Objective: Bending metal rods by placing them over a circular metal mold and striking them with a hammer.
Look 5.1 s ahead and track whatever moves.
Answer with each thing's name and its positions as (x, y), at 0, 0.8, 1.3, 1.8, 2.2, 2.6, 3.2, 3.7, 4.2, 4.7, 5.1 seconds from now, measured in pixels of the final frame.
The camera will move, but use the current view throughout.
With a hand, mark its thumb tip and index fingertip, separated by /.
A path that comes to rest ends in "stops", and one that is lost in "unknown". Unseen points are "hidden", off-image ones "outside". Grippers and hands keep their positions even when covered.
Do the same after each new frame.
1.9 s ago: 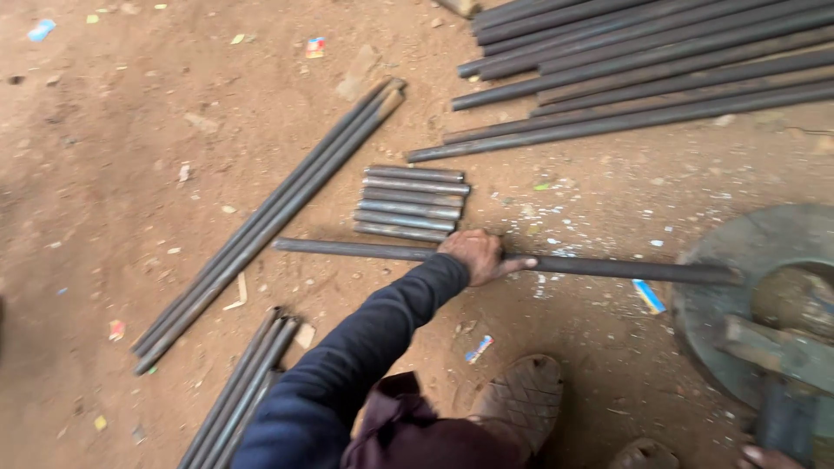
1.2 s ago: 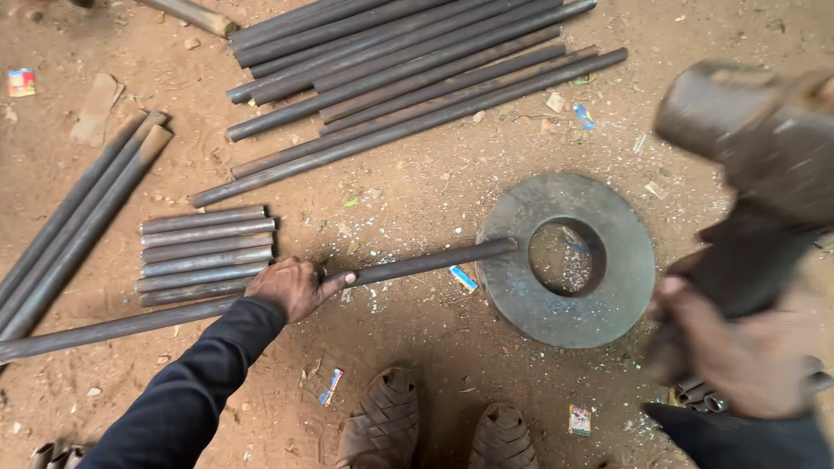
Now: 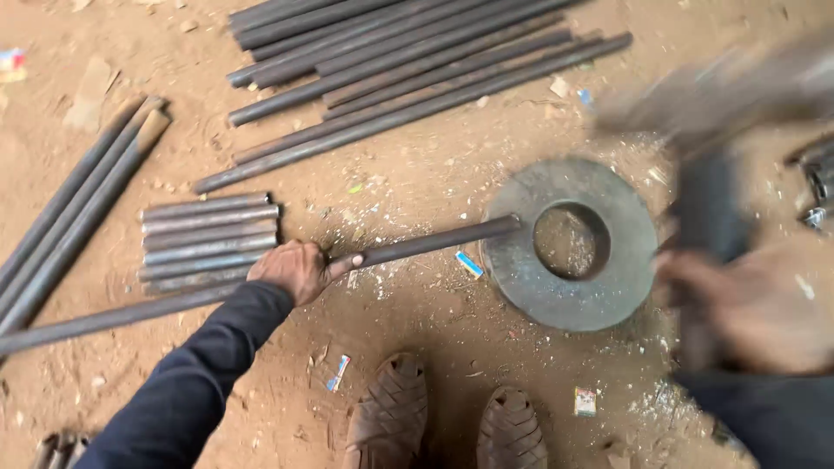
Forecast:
long dark metal pipe: (274, 281) (286, 289) (286, 298) (303, 298) (295, 274) (314, 269) (316, 270) (282, 271) (286, 278) (283, 288) (282, 288)
short-handled sledgehammer: (708, 176) (778, 189) (609, 264) (616, 308) (601, 310) (652, 312) (727, 314) (820, 317) (662, 213) (597, 264) (646, 250)
left hand: (359, 262)/(310, 273) (354, 274)/(310, 280) (350, 284)/(301, 298) (338, 299)/(314, 277) (352, 269)/(315, 270) (370, 264)/(329, 262) (371, 266)/(330, 268) (353, 270)/(308, 277) (354, 277)/(314, 276) (340, 288)/(293, 296) (338, 292)/(286, 301)
right hand: (669, 273)/(665, 282) (690, 280)/(688, 275) (561, 320)/(570, 310) (579, 360)/(596, 347) (579, 364)/(599, 349) unknown

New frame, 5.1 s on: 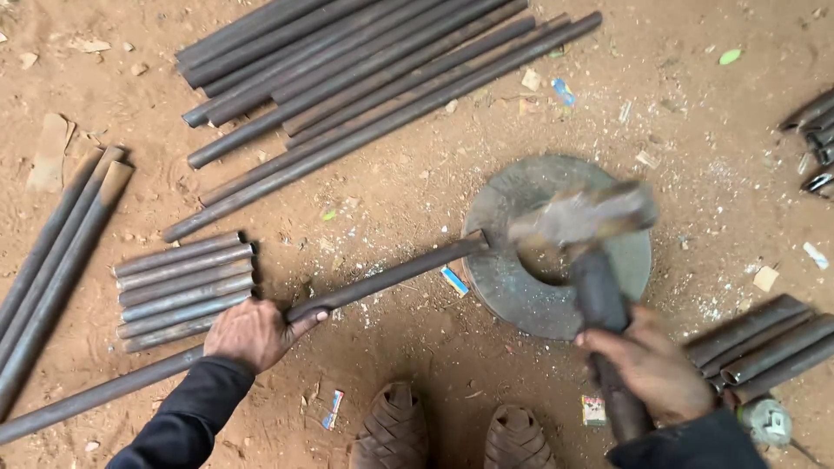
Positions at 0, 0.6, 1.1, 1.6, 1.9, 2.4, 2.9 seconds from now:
long dark metal pipe: (248, 335) (227, 351) (283, 358) (300, 360) (293, 365) (295, 347) (295, 347)
short-handled sledgehammer: (593, 267) (582, 316) (611, 343) (613, 341) (599, 343) (535, 322) (535, 322)
left hand: (316, 324)/(264, 339) (292, 331)/(254, 336) (318, 354)/(295, 343) (299, 372)/(304, 338) (308, 367)/(297, 335) (366, 381)/(361, 355) (464, 426)/(455, 411)
right hand: (578, 337)/(581, 320) (569, 371)/(575, 369) (588, 398)/(604, 384) (583, 386)/(598, 377) (576, 384)/(596, 370) (582, 339)/(607, 316) (552, 309)/(555, 294)

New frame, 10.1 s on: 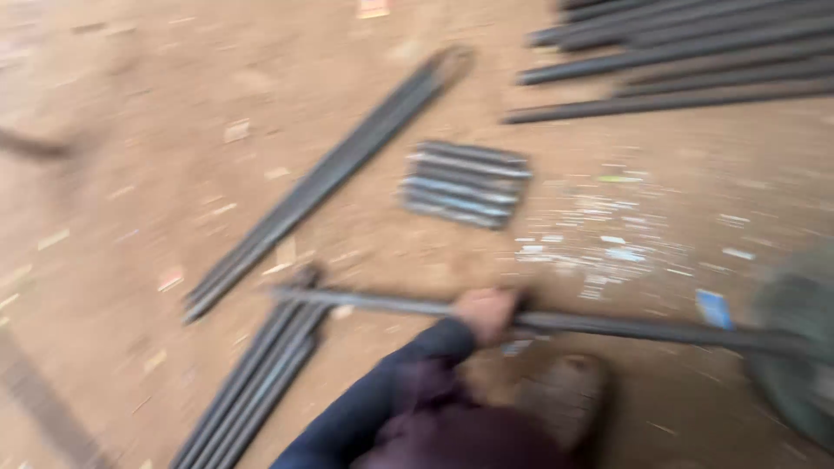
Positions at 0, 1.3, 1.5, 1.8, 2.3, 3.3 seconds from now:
long dark metal pipe: (528, 319) (502, 292) (513, 284) (519, 300) (526, 282) (498, 273)
left hand: (531, 335)/(520, 300) (498, 300)/(475, 295) (511, 290)/(489, 286) (498, 292)/(488, 299) (536, 293)/(518, 283) (504, 284)/(483, 271)
right hand: (779, 408)/(777, 409) outside outside outside outside outside

